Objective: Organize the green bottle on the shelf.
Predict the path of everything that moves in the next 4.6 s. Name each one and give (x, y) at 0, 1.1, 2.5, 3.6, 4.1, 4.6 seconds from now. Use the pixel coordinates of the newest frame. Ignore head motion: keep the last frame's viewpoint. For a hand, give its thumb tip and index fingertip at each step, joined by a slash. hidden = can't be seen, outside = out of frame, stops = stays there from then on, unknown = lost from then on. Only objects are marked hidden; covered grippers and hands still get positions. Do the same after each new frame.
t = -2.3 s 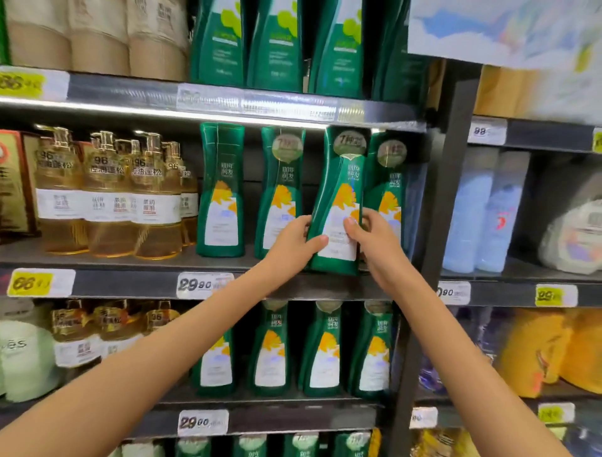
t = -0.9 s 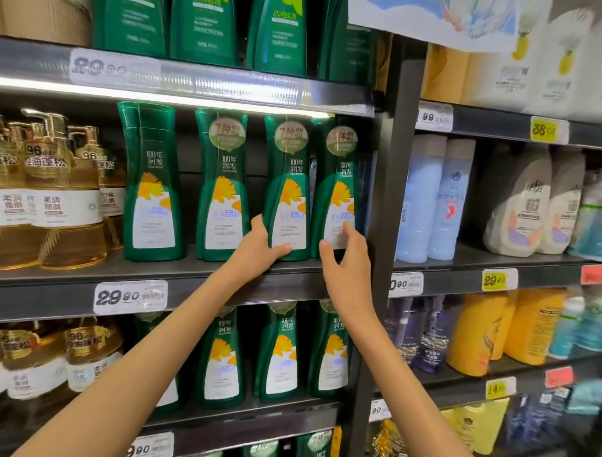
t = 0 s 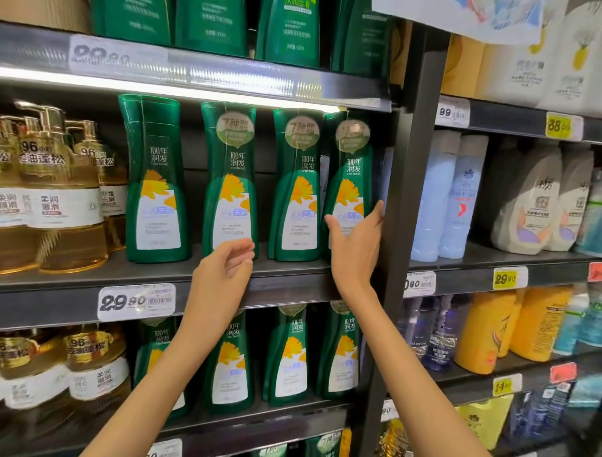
green shampoo bottle with yellow flower label and round sticker: (349, 187) (346, 264) outside outside outside outside
left hand: (245, 258)/(252, 236) (269, 327)/(286, 311) outside outside outside outside
right hand: (329, 211)/(385, 198) (354, 278)/(361, 268) outside outside outside outside

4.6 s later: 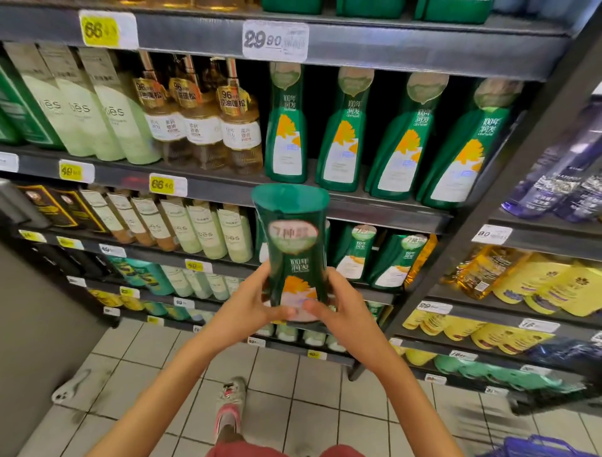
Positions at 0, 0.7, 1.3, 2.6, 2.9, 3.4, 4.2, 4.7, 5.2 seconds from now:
green shampoo bottle with yellow flower label and round sticker: (295, 259) (340, 232) outside outside outside outside outside outside outside
left hand: (300, 311)/(297, 269) (341, 290)/(343, 244) (524, 37)/(518, 31) outside outside outside outside outside outside
right hand: (299, 299)/(299, 277) (351, 264)/(330, 250) (554, 7)/(524, 31) (571, 62)/(570, 28) (562, 76)/(562, 43) (557, 94)/(551, 71) (520, 102)/(524, 71) (521, 92)/(523, 61) (516, 47)/(526, 8)

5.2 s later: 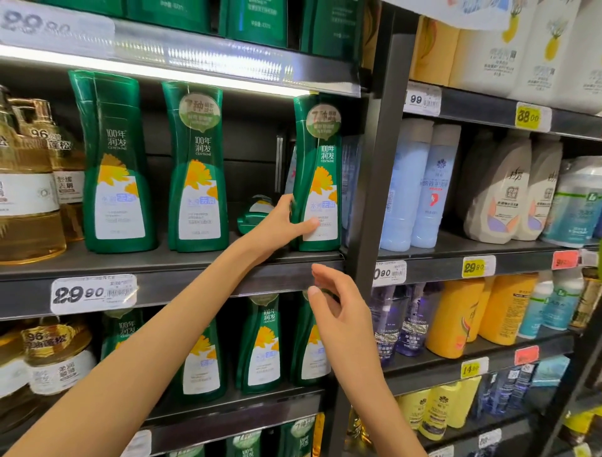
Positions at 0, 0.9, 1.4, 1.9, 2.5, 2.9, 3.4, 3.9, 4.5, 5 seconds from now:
green shampoo bottle with yellow flower label and round sticker: (256, 215) (256, 215) (256, 215) (266, 214) (263, 225) (257, 235) (233, 268) (236, 221) (249, 180) (251, 177)
left hand: (317, 220)/(306, 199) (304, 222)/(299, 198) (256, 203)/(262, 184) (269, 217)/(269, 207) (258, 223)/(261, 218) (260, 234)/(265, 224) (203, 290)/(209, 266) (229, 243)/(237, 225) (239, 213)/(242, 195) (246, 215)/(243, 192)
right hand: (309, 286)/(306, 261) (316, 215)/(344, 200) (318, 209)/(344, 198) (307, 268)/(334, 238) (287, 282)/(295, 257) (292, 251)/(274, 260) (247, 278)/(231, 282) (249, 257)/(243, 244) (257, 210)/(273, 197) (307, 206)/(345, 187)

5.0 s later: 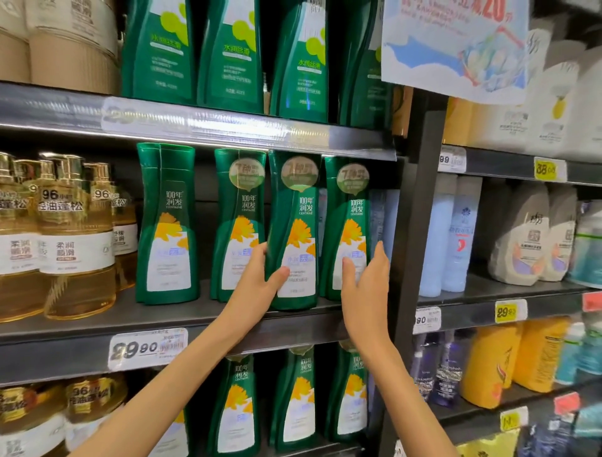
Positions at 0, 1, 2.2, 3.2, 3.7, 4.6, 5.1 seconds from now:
left hand: (287, 266)/(283, 244) (303, 269)/(278, 234) (298, 265)/(270, 234) (167, 273)/(146, 229) (140, 280)/(123, 236) (228, 264)/(210, 240) (289, 266)/(265, 234)
right hand: (345, 256)/(380, 237) (346, 253)/(357, 243) (345, 275)/(379, 258) (239, 276)/(251, 252) (240, 278)/(250, 253) (300, 266)/(313, 244) (309, 274)/(321, 253)

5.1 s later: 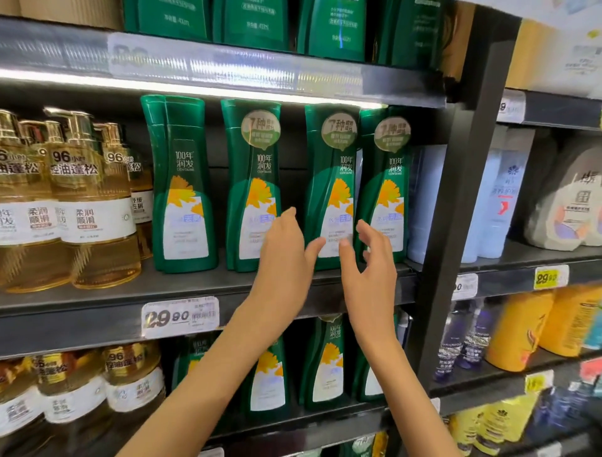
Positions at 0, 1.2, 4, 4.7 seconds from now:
green shampoo bottle with yellow flower label and round sticker: (370, 372) (370, 372) (393, 359) outside
left hand: (321, 232)/(292, 198) (319, 317)/(321, 285) (384, 355)/(347, 329) (419, 452)/(382, 404)
right hand: (342, 240)/(353, 218) (369, 307)/(371, 282) (426, 406)/(423, 381) (411, 434)/(388, 423)

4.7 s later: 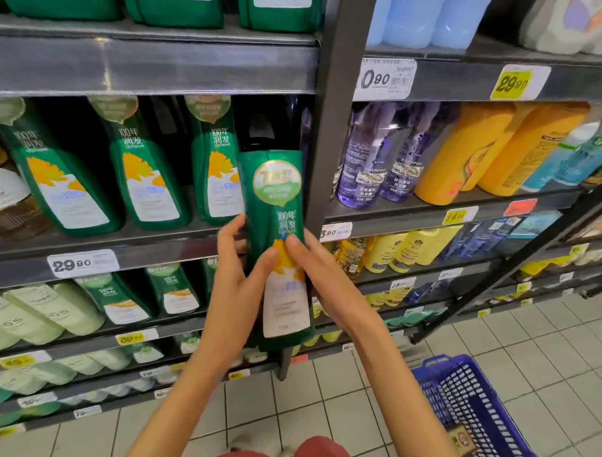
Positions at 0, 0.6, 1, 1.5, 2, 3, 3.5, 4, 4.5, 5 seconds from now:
green shampoo bottle with yellow flower label and round sticker: (278, 250) (265, 299) (240, 341) (248, 306) (241, 329) (219, 349) (222, 404) (219, 355) (243, 204) (260, 173)
left hand: (276, 249)/(254, 210) (271, 336)/(226, 287) (254, 372)/(255, 336) (239, 347)/(222, 298) (246, 368)/(247, 321) (230, 379)/(217, 341) (215, 376)/(238, 376) (225, 383)/(219, 354) (248, 249)/(243, 227) (257, 212)/(249, 189)
right hand: (279, 237)/(267, 231) (253, 274)/(246, 260) (239, 278)/(219, 274) (243, 268)/(235, 249) (230, 276)/(214, 278) (237, 375)/(224, 337) (221, 360)/(215, 381) (238, 364)/(227, 341) (262, 253)/(268, 221) (271, 240)/(282, 203)

